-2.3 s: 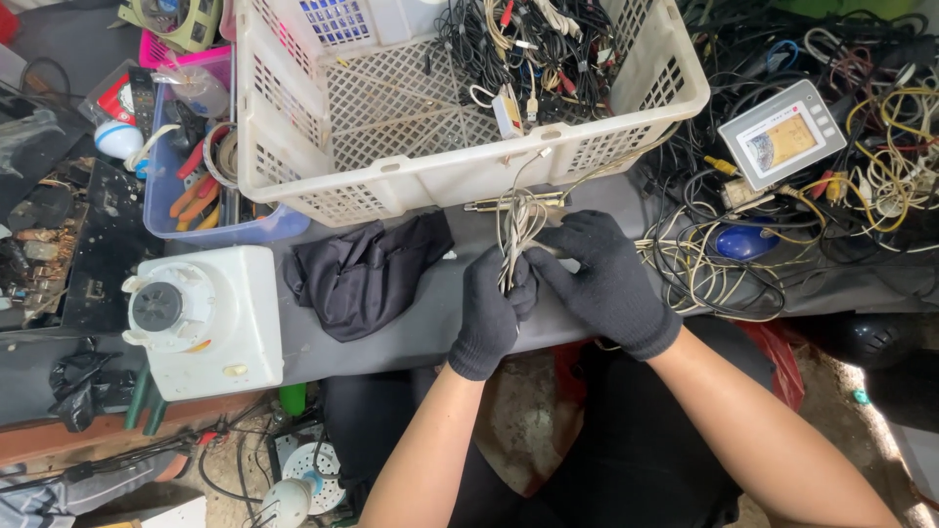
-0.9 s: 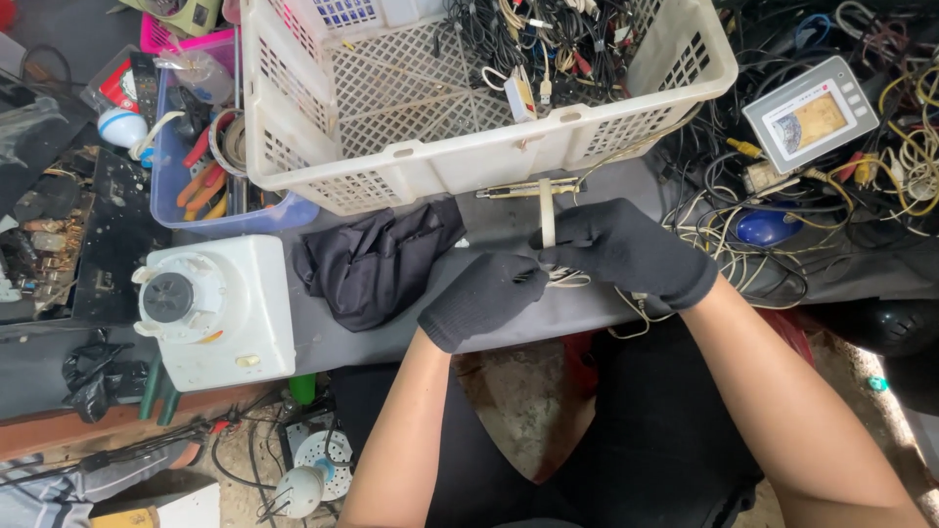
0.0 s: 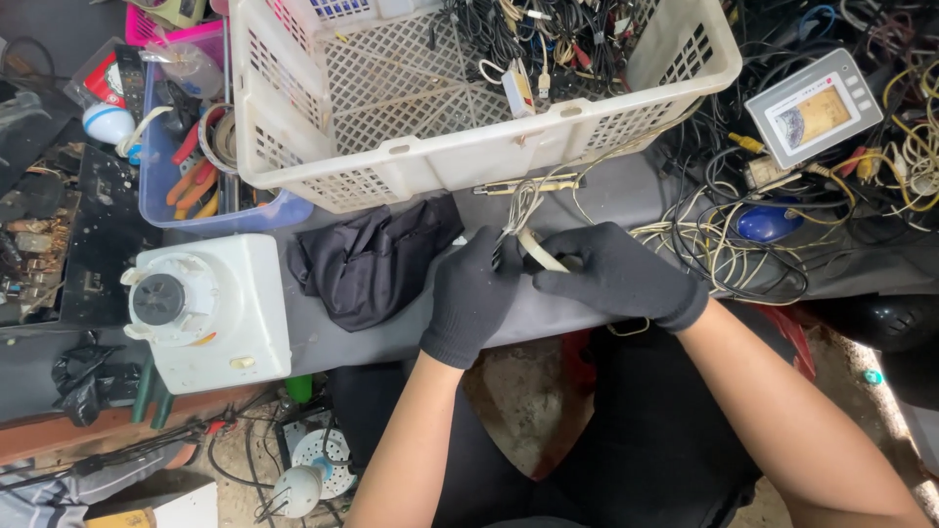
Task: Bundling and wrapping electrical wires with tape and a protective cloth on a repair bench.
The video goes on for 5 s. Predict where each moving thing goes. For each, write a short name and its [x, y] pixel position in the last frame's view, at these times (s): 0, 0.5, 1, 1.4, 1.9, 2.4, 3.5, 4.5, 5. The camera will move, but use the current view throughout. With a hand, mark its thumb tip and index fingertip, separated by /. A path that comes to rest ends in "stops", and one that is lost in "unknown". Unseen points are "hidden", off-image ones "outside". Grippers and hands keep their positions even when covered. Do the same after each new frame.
coiled white cable bundle: [514, 223] [517, 220] [522, 230] [531, 239] [552, 275] hidden [531, 228] [536, 235] [532, 244]
thin roll of clear tape: [543, 255] [534, 242] [541, 212] [522, 218] [535, 226] [535, 225] hidden [541, 219] [531, 224]
left hand: [511, 240]/[501, 265] [502, 234]/[514, 257] [508, 236]/[523, 267] [518, 239]/[521, 270] [541, 264]/[524, 298] [542, 260]/[519, 297] [527, 249]/[518, 233] [516, 241]/[514, 280] [512, 254]/[518, 278]
right hand: [537, 282]/[540, 268] [540, 249]/[554, 281] [532, 236]/[555, 267] [537, 253]/[536, 251] [541, 270]/[528, 264] [536, 268]/[534, 254] [533, 238]/[542, 268] [539, 243]/[541, 259] [528, 256]/[531, 253]

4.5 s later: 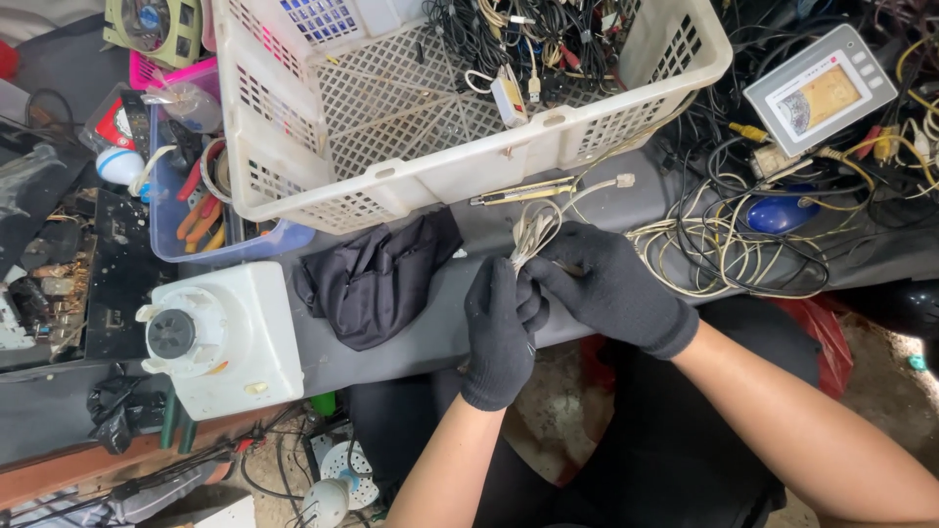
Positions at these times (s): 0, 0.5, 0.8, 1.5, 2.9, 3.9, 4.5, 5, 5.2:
coiled white cable bundle: [525, 246] [522, 255] [537, 263] [533, 294] [533, 255] [521, 240] [556, 295] [511, 282] [516, 282]
thin roll of clear tape: [525, 232] [517, 237] [504, 248] [498, 259] [545, 301] [523, 287] [538, 232] [526, 241] [535, 243]
left hand: [505, 254]/[506, 293] [504, 266]/[511, 291] [527, 284]/[533, 300] [510, 266]/[521, 262] [532, 309]/[499, 296] [516, 252]/[514, 276] [539, 282]/[543, 282] [527, 270]/[511, 260] [541, 283]/[529, 252]
right hand: [525, 257]/[529, 271] [515, 270]/[520, 266] [534, 269]/[539, 285] [524, 284]/[528, 267] [552, 246]/[543, 225] [531, 309]/[530, 301] [562, 247]/[551, 238] [517, 258]/[520, 229] [511, 259]/[517, 231]

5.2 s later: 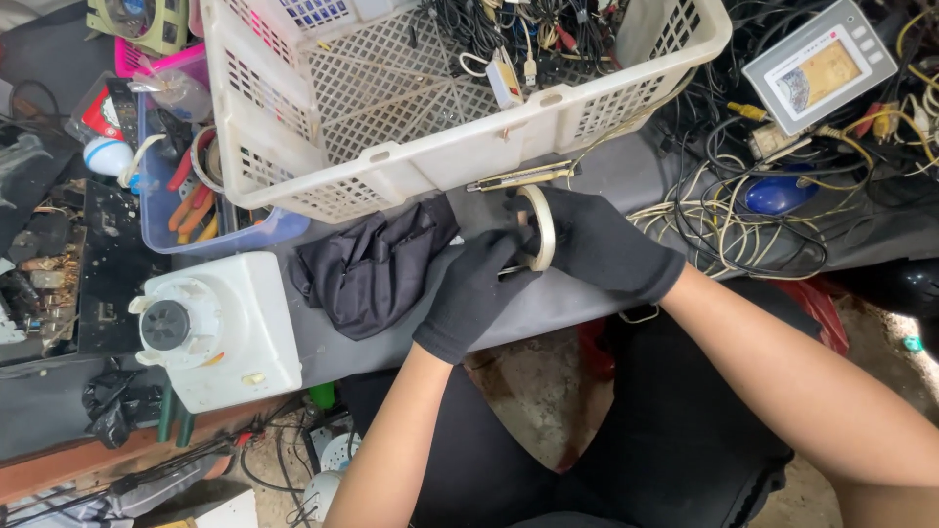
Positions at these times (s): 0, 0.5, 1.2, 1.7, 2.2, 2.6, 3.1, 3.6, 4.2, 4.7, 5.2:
coiled white cable bundle: [516, 268] [518, 273] [545, 267] [540, 256] [535, 251] [527, 263] [520, 262] [516, 267] [516, 267] [516, 266] [519, 297]
thin roll of clear tape: [536, 227] [528, 228] [498, 230] [534, 225] [494, 215] [495, 212] [484, 209] [485, 210] [495, 212] [474, 212] [489, 229]
yellowish utility knife: [521, 176] [521, 176] [521, 176] [536, 181] [615, 167] [578, 239] [566, 236] [548, 254] [536, 256] [558, 239] [643, 177]
left hand: [541, 269]/[529, 238] [544, 272]/[528, 239] [540, 256]/[517, 257] [531, 252]/[512, 250] [527, 247]/[491, 272] [519, 246]/[496, 267] [504, 242]/[491, 258] [504, 246]/[496, 247] [515, 255]/[506, 244] [500, 249]/[489, 242] [512, 276]/[499, 276]
right hand: [512, 244]/[518, 215] [514, 246]/[522, 216] [547, 206]/[542, 191] [560, 199]/[560, 185] [632, 172]/[623, 169] [587, 242]/[581, 235] [574, 248]/[547, 228] [580, 242]/[540, 242] [560, 253]/[555, 252] [569, 246]/[576, 240] [527, 294]/[514, 272]

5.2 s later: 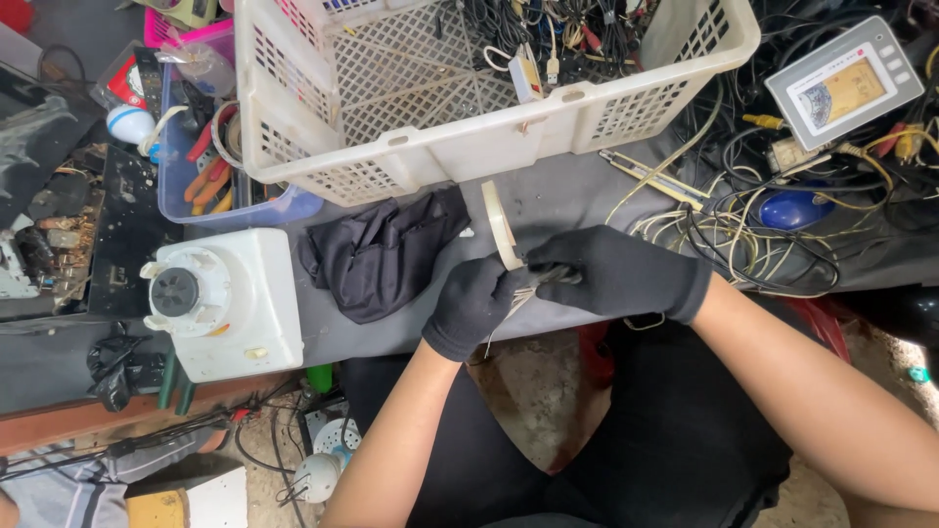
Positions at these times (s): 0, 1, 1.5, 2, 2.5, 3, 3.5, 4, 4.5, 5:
coiled white cable bundle: [525, 293] [517, 293] [502, 300] [491, 327] [499, 271] [542, 252] [535, 233] [410, 219] [409, 220] [509, 299]
thin roll of clear tape: [500, 224] [478, 209] [466, 209] [498, 210] [396, 223] [478, 231] [500, 227] [504, 241] [535, 223] [595, 213]
left hand: [519, 273]/[506, 272] [507, 238]/[501, 238] [499, 234]/[495, 230] [520, 254]/[508, 249] [416, 242]/[423, 242] [507, 260]/[491, 266] [550, 242]/[542, 252] [433, 221]/[440, 228] [449, 226]/[454, 245] [501, 224]/[521, 234]
right hand: [534, 290]/[523, 267] [537, 286]/[522, 275] [545, 289]/[535, 295] [515, 291]/[529, 313] [543, 217]/[515, 226] [558, 228]/[536, 219] [569, 202]/[548, 194] [530, 235]/[544, 223] [552, 225]/[567, 203] [561, 172]/[565, 170]

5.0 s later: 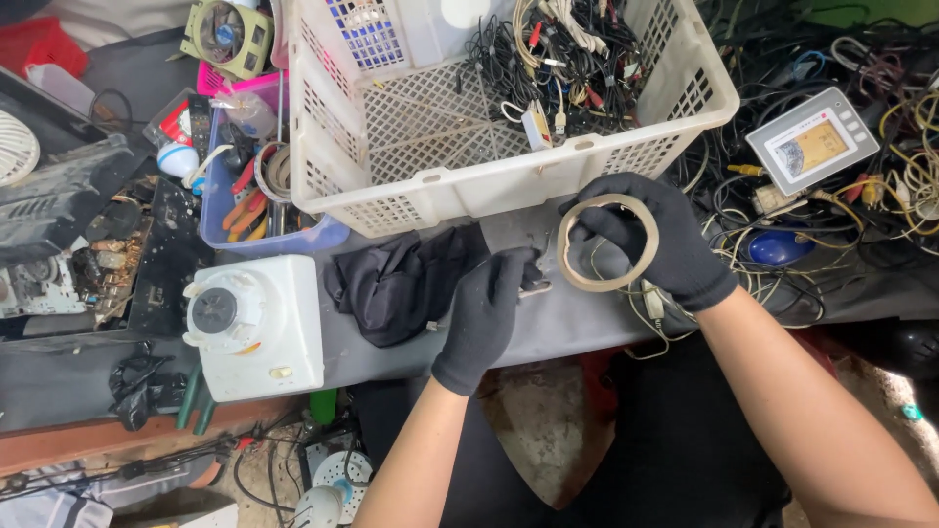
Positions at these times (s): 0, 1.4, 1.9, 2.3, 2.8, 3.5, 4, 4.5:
thin roll of clear tape: [607, 242] [601, 242] [620, 241] [608, 255] [601, 196] [542, 120] [521, 96] [512, 126]
left hand: [522, 252]/[538, 262] [553, 263]/[549, 248] [559, 295]/[550, 249] [555, 256]/[567, 284] [562, 242]/[563, 236] [539, 189]/[543, 188] [527, 185]/[535, 187] [534, 200]/[529, 199]
right hand: [578, 207]/[581, 206] [640, 209]/[626, 200] [653, 206]/[639, 193] [644, 234]/[616, 191] [633, 172]/[614, 160] [527, 94]/[526, 82] [499, 65]/[493, 51] [497, 78]/[492, 88]

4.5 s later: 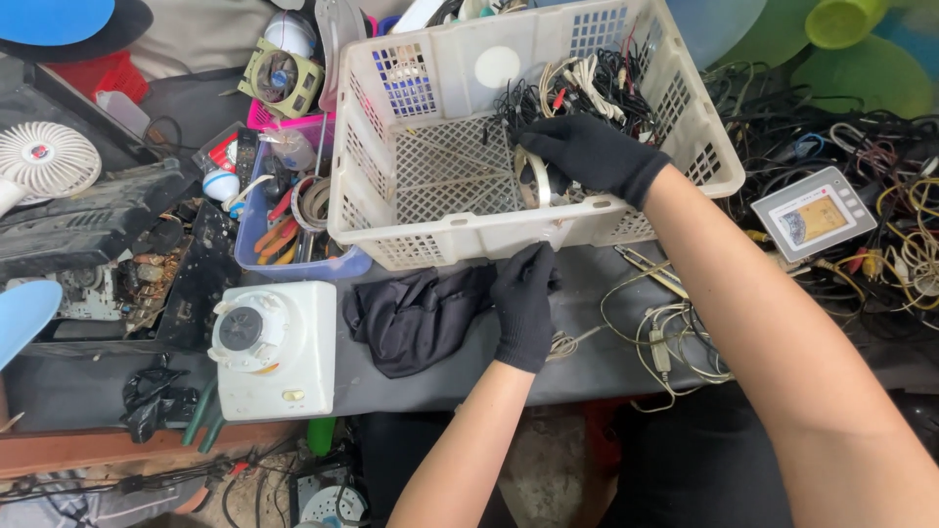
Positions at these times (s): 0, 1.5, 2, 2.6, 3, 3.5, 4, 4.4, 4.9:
coiled white cable bundle: [559, 348] hidden [539, 335] [536, 336] [568, 307] [562, 250] [535, 322] stops
black cloth: [414, 317] [503, 299] [698, 264] [536, 310] [660, 243] [529, 331] [602, 300] [595, 305] [593, 329]
left hand: [549, 247]/[544, 246] [543, 311]/[545, 301] [543, 360]/[536, 321] [537, 324]/[534, 326] [539, 316]/[542, 326] [523, 337]/[502, 331] [502, 336]/[500, 347] [523, 330]/[526, 352] [515, 326]/[509, 337]
right hand: [523, 138]/[517, 146] [534, 331]/[530, 285] [634, 306]/[626, 271] [528, 311]/[550, 323] [644, 220]/[636, 239] [529, 333]/[521, 308] [619, 255]/[637, 280] [497, 343]/[501, 311] [563, 268]/[574, 300]

